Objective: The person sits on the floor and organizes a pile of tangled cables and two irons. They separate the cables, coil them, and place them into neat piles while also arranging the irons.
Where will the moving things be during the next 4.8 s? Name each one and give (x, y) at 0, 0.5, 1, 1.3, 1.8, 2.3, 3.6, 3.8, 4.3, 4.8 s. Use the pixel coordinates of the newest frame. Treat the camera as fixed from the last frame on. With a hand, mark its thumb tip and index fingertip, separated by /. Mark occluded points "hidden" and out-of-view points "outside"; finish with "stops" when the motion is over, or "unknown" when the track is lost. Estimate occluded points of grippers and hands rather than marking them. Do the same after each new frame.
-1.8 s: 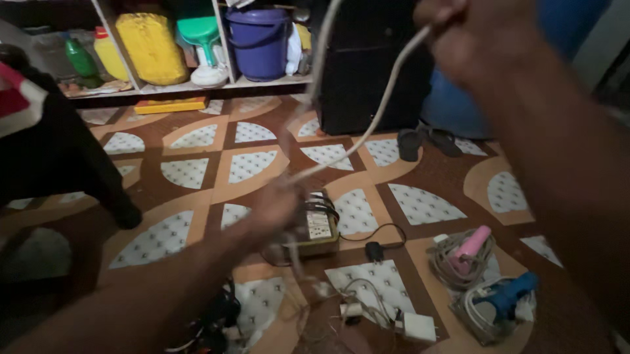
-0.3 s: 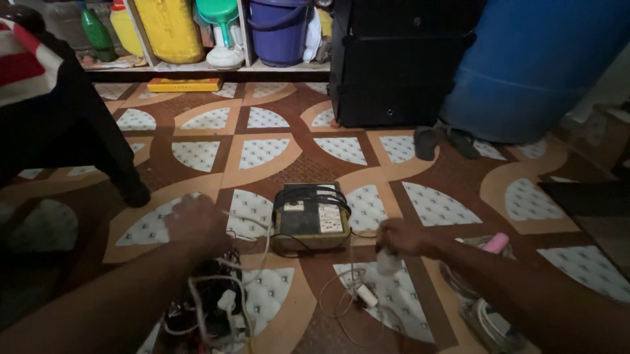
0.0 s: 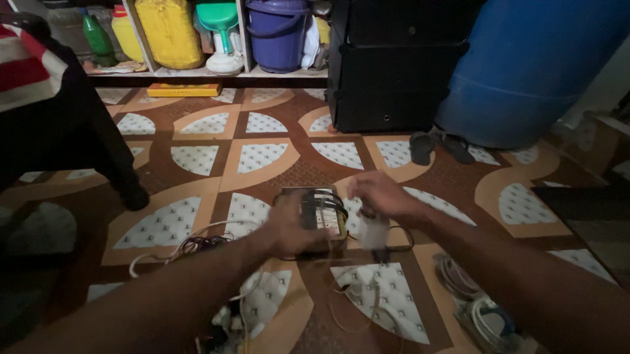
white charger with thin cable: (373, 232) (420, 167) (450, 284) (418, 284) (394, 304) (391, 314) (417, 289) stops
black charger with thin cable: (381, 254) (381, 254) (381, 254) (381, 254) (381, 254) (381, 254) (390, 252) (392, 256) (372, 256) (357, 249)
small round lamp holder: (354, 291) (363, 289) (257, 275) stops
left hand: (326, 234)/(307, 197) (287, 238)/(287, 236) (285, 179)/(280, 199) (353, 176)/(347, 193) (296, 278)/(295, 278) (289, 307)/(289, 296) (277, 258)/(283, 243) (314, 232)/(300, 195) (330, 181)/(324, 197) (332, 203)/(317, 202)
right hand: (358, 190)/(355, 198) (426, 115)/(419, 119) (436, 262)/(423, 252) (393, 271)/(396, 264) (364, 285)/(368, 278) (366, 318)/(373, 303) (353, 223)/(353, 224) (351, 190)/(349, 195) (353, 122)/(350, 112) (378, 119)/(373, 107)

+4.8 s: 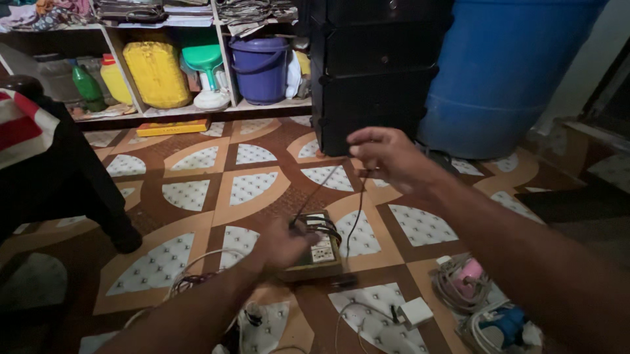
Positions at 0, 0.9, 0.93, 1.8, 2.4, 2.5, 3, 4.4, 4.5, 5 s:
white charger with thin cable: (414, 313) (414, 313) (414, 313) (414, 313) (414, 313) (414, 313) (420, 317) (369, 269) (352, 286) (374, 263)
black charger with thin cable: (346, 280) (409, 170) (409, 167) (362, 263) (333, 291) (334, 290) (330, 294) (272, 326) stops
left hand: (318, 236)/(303, 236) (312, 251)/(308, 268) (308, 250)/(305, 266) (304, 288)/(284, 302) (281, 334)/(283, 327) (278, 335)/(285, 325) (299, 319)/(294, 307) (311, 191)/(333, 204) (311, 176)/(332, 186) (242, 182)/(249, 192)
right hand: (352, 153)/(347, 141) (396, 139)/(400, 127) (398, 147)/(403, 136) (389, 254)/(400, 255) (370, 274)/(380, 255) (364, 287)/(366, 262) (398, 315)/(389, 310) (354, 217)/(347, 226) (335, 228)/(326, 231) (347, 233)/(357, 250)

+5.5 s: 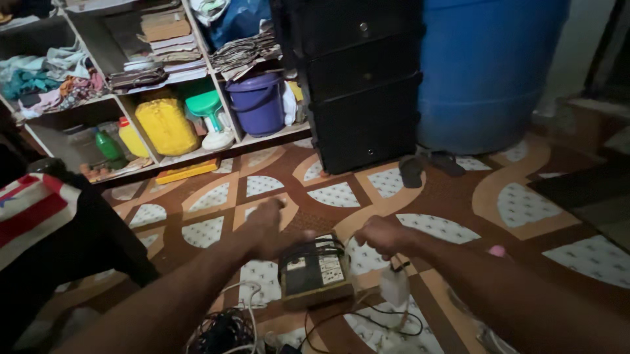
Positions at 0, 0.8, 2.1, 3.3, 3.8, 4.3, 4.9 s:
white charger with thin cable: (394, 285) (412, 271) (343, 277) (357, 315) (362, 322) (339, 309) (382, 332)
left hand: (306, 236)/(283, 208) (340, 258)/(349, 269) (348, 283)/(335, 273) (338, 281)/(343, 284) (339, 300)/(342, 303) (347, 309)/(343, 310) (335, 342)/(331, 321)
right hand: (359, 239)/(365, 246) (379, 243)/(393, 253) (342, 229)/(340, 238) (330, 239)/(326, 250) (308, 305)/(313, 307) (334, 307)/(332, 314) (355, 327)/(360, 333)

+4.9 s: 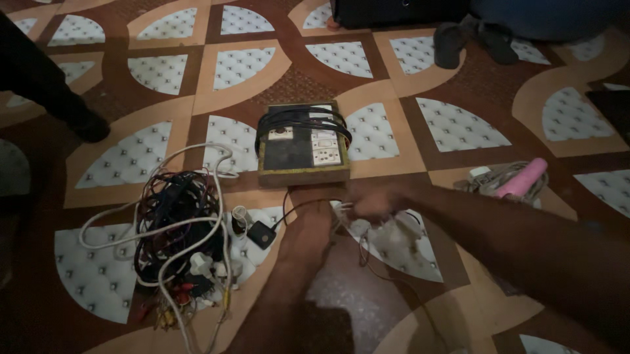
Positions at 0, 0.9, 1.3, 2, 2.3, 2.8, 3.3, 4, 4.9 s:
white charger with thin cable: (384, 231) (362, 236) (370, 228) (367, 246) (367, 244) (385, 235) stops
black charger with thin cable: (261, 234) (261, 234) (261, 234) (255, 231) (274, 227) (330, 185) (302, 211) (334, 194) (319, 159)
left hand: (325, 231)/(325, 209) (337, 244)/(322, 241) (326, 253)/(316, 246) (298, 250)/(288, 230) (280, 244)/(279, 235) (330, 189)/(332, 187) (291, 186)/(297, 189) (357, 203)/(348, 195) (329, 180)/(314, 174)
right hand: (350, 218)/(354, 224) (368, 247)/(368, 238) (387, 240)/(376, 222) (382, 261)/(376, 234) (385, 265)/(372, 220) (358, 211)/(359, 165) (418, 136)/(418, 146) (365, 75)/(376, 89) (363, 152)/(364, 160)

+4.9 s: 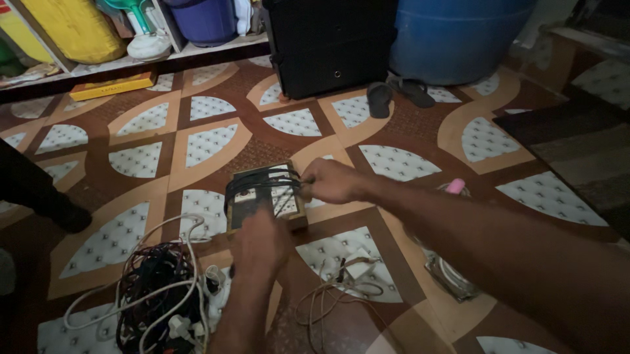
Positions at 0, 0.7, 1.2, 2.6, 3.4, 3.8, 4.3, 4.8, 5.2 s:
black charger with thin cable: (281, 208) (282, 274) (279, 209) (322, 221) (323, 218) (317, 251) (328, 244) (333, 264) (332, 272)
left hand: (283, 223)/(272, 221) (301, 239)/(312, 232) (282, 215)/(288, 214) (306, 202)/(312, 208) (331, 232)/(322, 209) (316, 205)/(317, 210) (285, 210)/(300, 219) (303, 262)/(309, 268) (314, 288)/(305, 294)
right hand: (307, 195)/(310, 202) (295, 181)/(303, 180) (309, 170)/(312, 175) (289, 183)/(294, 199) (317, 140)/(318, 162) (289, 158)/(291, 181) (304, 246)/(302, 246) (358, 265)/(369, 256) (351, 284)/(344, 244)

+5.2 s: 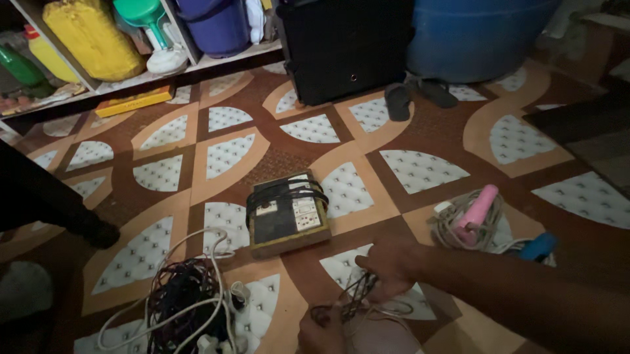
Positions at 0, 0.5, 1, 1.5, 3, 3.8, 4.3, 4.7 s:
white charger with thin cable: (374, 303) (362, 304) (356, 295) (342, 268) (349, 265) (357, 282) (350, 263) (348, 259)
black charger with thin cable: (357, 290) (356, 303) (353, 297) (339, 274) (347, 271) (353, 286) (350, 269) (352, 265)
left hand: (339, 306)/(329, 312) (333, 305)/(308, 278) (343, 322)/(340, 299) (333, 288)/(337, 273) (354, 277)/(338, 275) (355, 293)/(339, 289) (351, 276)/(338, 270) (350, 274)/(336, 271)
right hand: (378, 305)/(369, 260) (377, 310)/(357, 276) (371, 300)/(358, 277) (367, 273)/(352, 259) (366, 278)/(357, 257) (374, 296)/(380, 287) (367, 264)/(370, 257) (363, 271)/(354, 245)

